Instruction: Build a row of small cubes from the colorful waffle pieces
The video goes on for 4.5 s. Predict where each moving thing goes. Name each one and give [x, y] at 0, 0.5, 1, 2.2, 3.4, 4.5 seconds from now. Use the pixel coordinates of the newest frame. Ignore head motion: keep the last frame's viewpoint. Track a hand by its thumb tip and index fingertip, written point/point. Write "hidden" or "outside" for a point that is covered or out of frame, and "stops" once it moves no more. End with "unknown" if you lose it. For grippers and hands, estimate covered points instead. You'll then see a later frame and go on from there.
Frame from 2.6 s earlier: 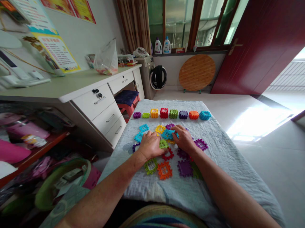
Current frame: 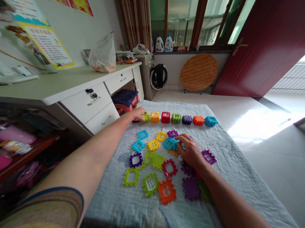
left hand: [144, 122]/[146, 115] [144, 124]/[147, 117] [144, 123]/[146, 118] [143, 122]/[145, 118] [148, 121]/[150, 110] [149, 139]/[153, 136]

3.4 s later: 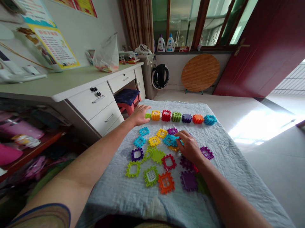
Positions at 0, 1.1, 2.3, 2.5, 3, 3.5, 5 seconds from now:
yellow waffle piece: [162, 133] [162, 133] [162, 133] [164, 133] [159, 124] [156, 138] [155, 112]
yellow waffle piece: [154, 141] [154, 141] [154, 141] [154, 141] [154, 141] [154, 142] [155, 114]
left hand: [149, 119]/[152, 108] [150, 135]/[153, 132] [159, 137]/[163, 133] [162, 139]/[165, 133] [158, 126]/[160, 122] [156, 138]/[154, 136] [154, 118]/[154, 111]

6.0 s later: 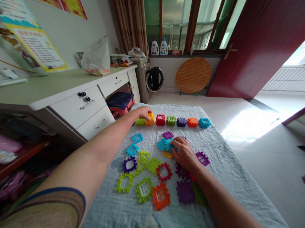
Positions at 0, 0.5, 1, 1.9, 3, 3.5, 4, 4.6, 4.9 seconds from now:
lime green open frame piece: [124, 182] [124, 182] [124, 182] [124, 182] [125, 183] [134, 168] [140, 170] [147, 177] [151, 174]
lime green lattice window piece: [144, 189] [144, 189] [144, 189] [144, 189] [144, 189] [144, 189] [144, 189] [144, 183] [150, 180]
left hand: [149, 120]/[151, 116] [150, 122]/[153, 112] [153, 148]/[158, 139] [137, 150]/[141, 147] [122, 195]/[132, 175] [130, 173]/[138, 170] [142, 180]/[146, 171] [141, 182]/[147, 177] [149, 174]/[154, 168]
right hand: [173, 148]/[170, 147] [173, 148]/[170, 147] [175, 148]/[171, 145] [161, 165]/[158, 158] [168, 150]/[163, 143] [168, 150]/[164, 144] stops

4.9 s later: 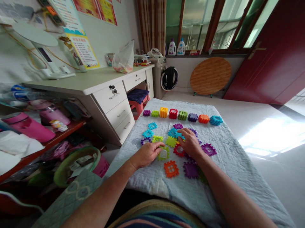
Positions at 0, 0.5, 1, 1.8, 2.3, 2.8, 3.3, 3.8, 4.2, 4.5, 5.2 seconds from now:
lime green open frame piece: [163, 153] [162, 153] [163, 155] [158, 141] [158, 141] [159, 141] [159, 141] [158, 131] [152, 114] [154, 111] [156, 110]
lime green lattice window piece: [162, 156] [162, 152] [163, 155] [158, 139] [158, 139] [157, 140] [157, 139] [157, 130] [151, 113] [154, 111] [156, 109]
left hand: [162, 150]/[166, 147] [162, 159]/[165, 149] [162, 161]/[167, 153] [154, 143]/[164, 137] [155, 144]/[162, 138] [154, 143]/[162, 137] [155, 143]/[161, 137] [157, 136]/[161, 129] [151, 118]/[153, 112] [151, 115]/[154, 109] [153, 113]/[157, 110]

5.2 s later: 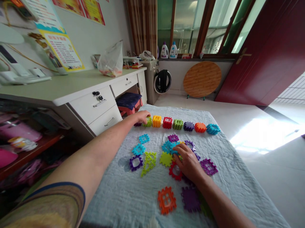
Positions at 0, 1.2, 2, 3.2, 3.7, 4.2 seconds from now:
left hand: [145, 123]/[150, 118] [145, 125]/[151, 120] [162, 157]/[167, 153] [136, 145]/[138, 142] [139, 150]/[141, 146] [144, 149]/[140, 146]
right hand: [176, 155]/[171, 151] [176, 155]/[171, 152] [180, 153]/[173, 147] [173, 157]/[172, 147] [173, 157]/[173, 145] [171, 158]/[174, 145]

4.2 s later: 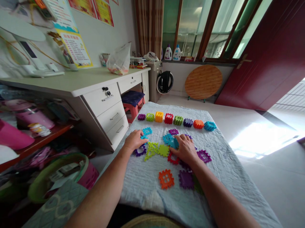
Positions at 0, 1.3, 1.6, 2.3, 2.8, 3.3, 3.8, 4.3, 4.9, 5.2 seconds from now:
light blue window piece: [144, 137] [159, 144] [161, 144] [163, 144] [164, 144] [165, 144] [164, 143] [192, 134] [213, 123] [212, 123]
light blue solid waffle piece: [172, 141] [172, 143] [171, 142] [165, 144] [165, 144] [166, 144] [165, 144] [192, 133] [213, 122] [212, 122]
left hand: [147, 140]/[143, 137] [158, 146]/[159, 140] [161, 148]/[161, 142] [164, 143]/[167, 136] [164, 146]/[167, 137] [168, 147]/[168, 137] [165, 147]/[168, 136] [155, 135]/[154, 130] [152, 132]/[150, 128] [152, 132]/[150, 128]
right hand: [171, 148]/[174, 137] [172, 149]/[173, 138] [172, 147]/[171, 135] [165, 150]/[163, 138] [165, 151]/[163, 138] [165, 151]/[164, 139] [166, 151]/[163, 139] [191, 138]/[190, 128] [213, 127]/[213, 120] [213, 127]/[210, 121]

